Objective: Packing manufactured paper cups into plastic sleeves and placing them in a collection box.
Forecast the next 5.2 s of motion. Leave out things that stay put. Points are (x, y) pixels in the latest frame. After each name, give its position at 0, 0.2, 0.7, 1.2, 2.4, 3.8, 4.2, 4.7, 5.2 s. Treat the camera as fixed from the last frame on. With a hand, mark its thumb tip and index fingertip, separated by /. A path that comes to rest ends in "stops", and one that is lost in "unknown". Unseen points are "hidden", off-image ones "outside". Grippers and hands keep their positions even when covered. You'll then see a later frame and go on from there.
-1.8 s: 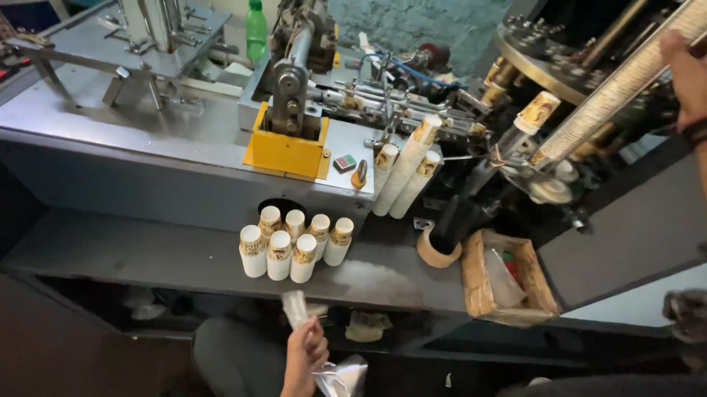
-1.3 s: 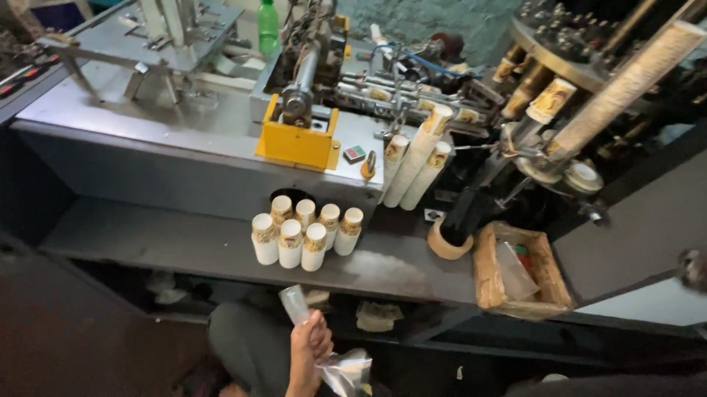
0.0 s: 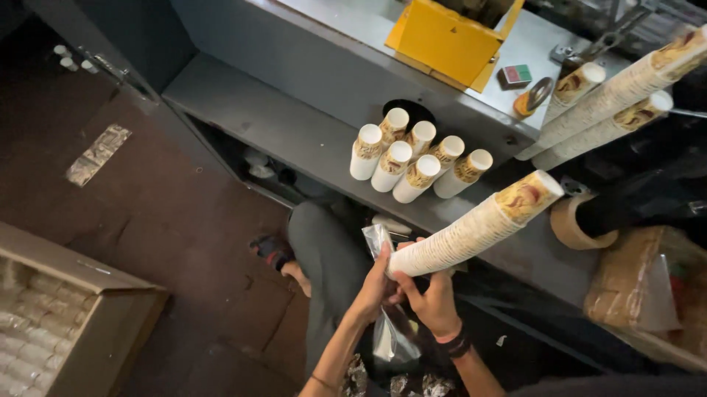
bunch of clear plastic sleeves: (387, 303) (391, 300) (388, 297) (388, 295) (389, 299) (387, 303) (387, 303) (390, 296) (397, 280)
stack of printed paper cups: (475, 229) (488, 217) (474, 183) (481, 180) (477, 207) (542, 210) (517, 218) stops
left hand: (383, 245)/(412, 258) (386, 249)/(406, 276) (390, 251)/(405, 254) (393, 253)/(409, 258) (378, 250)/(405, 244) (389, 270)/(394, 259) (390, 279)/(391, 261) (366, 252)/(399, 246) (396, 283)/(398, 253)
right hand: (400, 272)/(413, 246) (405, 264)/(415, 241) (436, 204)/(455, 189) (440, 198)/(461, 174) (464, 217)/(492, 186) (514, 215)/(545, 202) (508, 220)/(552, 206) (464, 227)/(481, 208) (469, 229)/(493, 205)

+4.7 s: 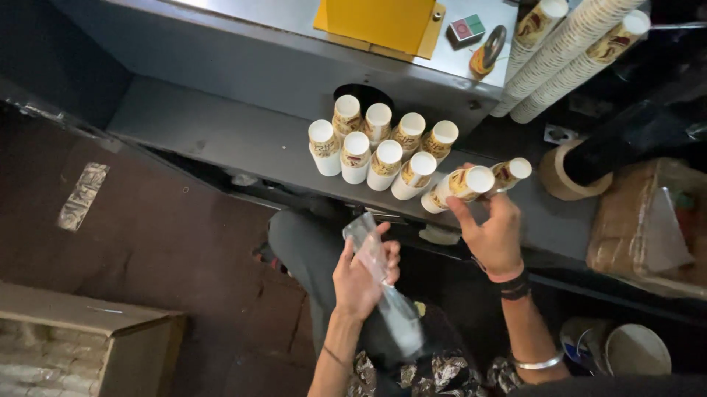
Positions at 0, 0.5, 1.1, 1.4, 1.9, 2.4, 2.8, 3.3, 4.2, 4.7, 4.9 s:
bunch of clear plastic sleeves: (382, 281) (389, 262) (385, 276) (385, 275) (381, 287) (382, 292) (381, 292) (378, 284) (399, 328) (341, 309) (337, 280)
short stack of printed paper cups: hidden (470, 191) (478, 205) (476, 203) (473, 205) (478, 202) (472, 209) (485, 203) hidden hidden hidden
clear plastic sleeve: hidden hidden hidden hidden hidden hidden hidden hidden hidden (385, 290) (366, 345)
left hand: (350, 239)/(385, 226) (387, 265)/(387, 232) (387, 250)/(392, 229) (383, 248)/(390, 229) (389, 251)/(394, 246) (390, 248)/(400, 251) (389, 247)/(401, 251) (386, 247)/(396, 249) (423, 279)/(423, 268) (347, 275)/(345, 269) (357, 272)/(370, 266)
right hand: (449, 198)/(466, 172) (454, 200)/(477, 169) (458, 213)/(477, 200) (454, 213)/(481, 196) (483, 202)/(500, 181) (481, 203)/(504, 181) (452, 199)/(466, 183) (464, 211)/(487, 191) (423, 264)/(428, 250) (444, 268)/(438, 270) (429, 263)/(415, 279)

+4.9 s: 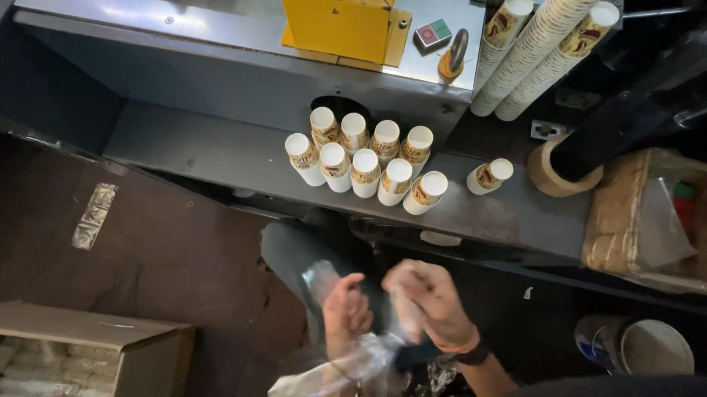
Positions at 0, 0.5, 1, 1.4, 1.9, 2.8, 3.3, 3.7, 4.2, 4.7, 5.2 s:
bunch of clear plastic sleeves: (329, 298) (340, 301) (374, 364) (398, 280) (379, 259) (319, 334) (231, 386) (343, 301) (315, 311) (335, 315) (336, 293)
stack of printed paper cups: (425, 193) (425, 193) (425, 193) (425, 193) (384, 302) (344, 376) hidden hidden hidden hidden hidden
clear plastic sleeve: (348, 364) (362, 334) (394, 341) (386, 264) (375, 311) (346, 376) hidden hidden hidden hidden hidden
clear plastic sleeve: hidden hidden hidden hidden hidden hidden hidden hidden (357, 316) (361, 336) (375, 329)
left hand: (348, 289)/(363, 281) (361, 303)/(369, 310) (394, 354)/(396, 337) (421, 245)/(427, 243) (399, 263)/(406, 262) (326, 342)/(333, 333) (225, 359)/(220, 345) (336, 337)/(320, 302) (327, 318)/(341, 319) (354, 327)/(360, 322) (367, 304)/(373, 309)
right hand: (408, 278)/(396, 294) (389, 272)/(384, 289) (392, 344)/(380, 342) (447, 224)/(444, 219) (416, 261)/(414, 262) (341, 342)/(329, 324) (353, 280)/(349, 273) (353, 302)/(353, 297) (336, 322)/(324, 299) (368, 294)/(367, 310) (369, 321)/(375, 325)

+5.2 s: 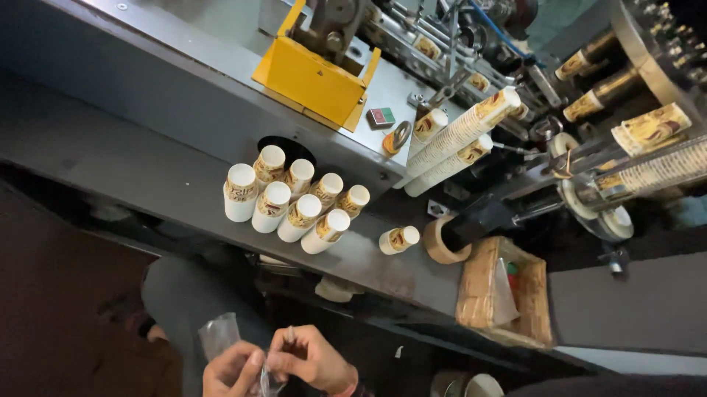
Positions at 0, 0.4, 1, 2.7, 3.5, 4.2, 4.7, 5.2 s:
bunch of clear plastic sleeves: (223, 342) (273, 347) (284, 287) (271, 365) (278, 360) (285, 354) (260, 342) (264, 350)
stack of printed paper cups: (326, 232) (326, 232) (326, 232) (293, 378) hidden hidden hidden hidden
clear plastic sleeve: (268, 375) (289, 361) (325, 335) (291, 368) hidden hidden hidden hidden
left hand: (257, 353)/(263, 359) (283, 353)/(288, 354) (320, 301)/(321, 309) (287, 380)/(289, 366) unknown
right hand: (271, 359)/(275, 364) (278, 376)/(284, 375) (356, 293)/(352, 288) (325, 330)/(308, 340) (308, 332)/(290, 346) (301, 348)/(309, 352) (299, 342)/(284, 345) (314, 348)/(312, 363)

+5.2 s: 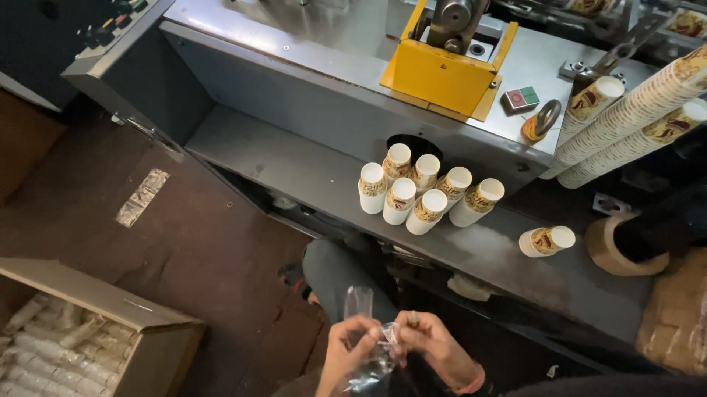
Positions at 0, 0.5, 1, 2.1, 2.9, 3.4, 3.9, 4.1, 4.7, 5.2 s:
bunch of clear plastic sleeves: (359, 314) (399, 332) (420, 289) (369, 329) (215, 375) (394, 352) (388, 347) (387, 353) (390, 356) (393, 359)
stack of printed paper cups: (426, 212) (426, 212) (435, 228) (381, 374) hidden hidden hidden hidden hidden hidden
clear plastic sleeve: (376, 362) (407, 375) (392, 266) (384, 365) hidden hidden hidden hidden hidden hidden
left hand: (381, 333)/(382, 340) (406, 358)/(408, 362) (410, 225)/(417, 229) (383, 358)/(386, 344) (196, 364)/(229, 343) (398, 332)/(402, 328) (390, 322)/(391, 318) (387, 321)/(386, 319) (382, 321)/(385, 313) (392, 326)/(395, 319)
right hand: (402, 326)/(400, 341) (418, 360)/(422, 364) (454, 208)/(455, 203) (398, 317)/(388, 331) (390, 320)/(379, 304) (403, 312)/(402, 316) (402, 309)/(399, 318) (398, 311)/(393, 312) (394, 320)/(393, 321) (398, 309)/(387, 310)

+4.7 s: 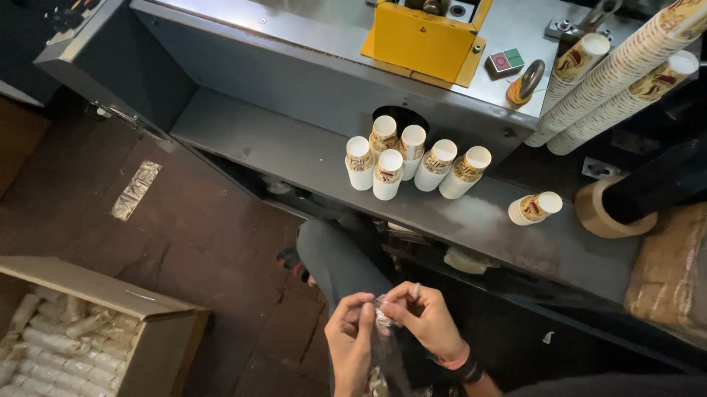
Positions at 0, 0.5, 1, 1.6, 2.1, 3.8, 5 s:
bunch of clear plastic sleeves: (384, 342) (387, 345) (349, 363) (369, 303) (392, 215) hidden hidden
stack of printed paper cups: (534, 207) (534, 207) (534, 207) (534, 207) (534, 207) (547, 221) (648, 167)
stack of printed paper cups: (388, 174) (388, 174) (388, 174) (388, 174) (388, 209) hidden hidden
tall stack of printed paper cups: (622, 104) (622, 104) (622, 104) (622, 104) (622, 104) (622, 104) (566, 207)
left hand: (375, 307)/(378, 298) (385, 311)/(388, 304) (375, 312)/(377, 320) (372, 250)/(377, 255) (369, 219)/(375, 216) (250, 354)/(260, 342) (394, 295)/(404, 290)
right hand: (386, 306)/(386, 306) (390, 295)/(378, 296) (394, 306)/(399, 325) (408, 247)/(404, 246) (401, 207)/(402, 199) (523, 224)/(568, 203) (552, 214)/(600, 187)

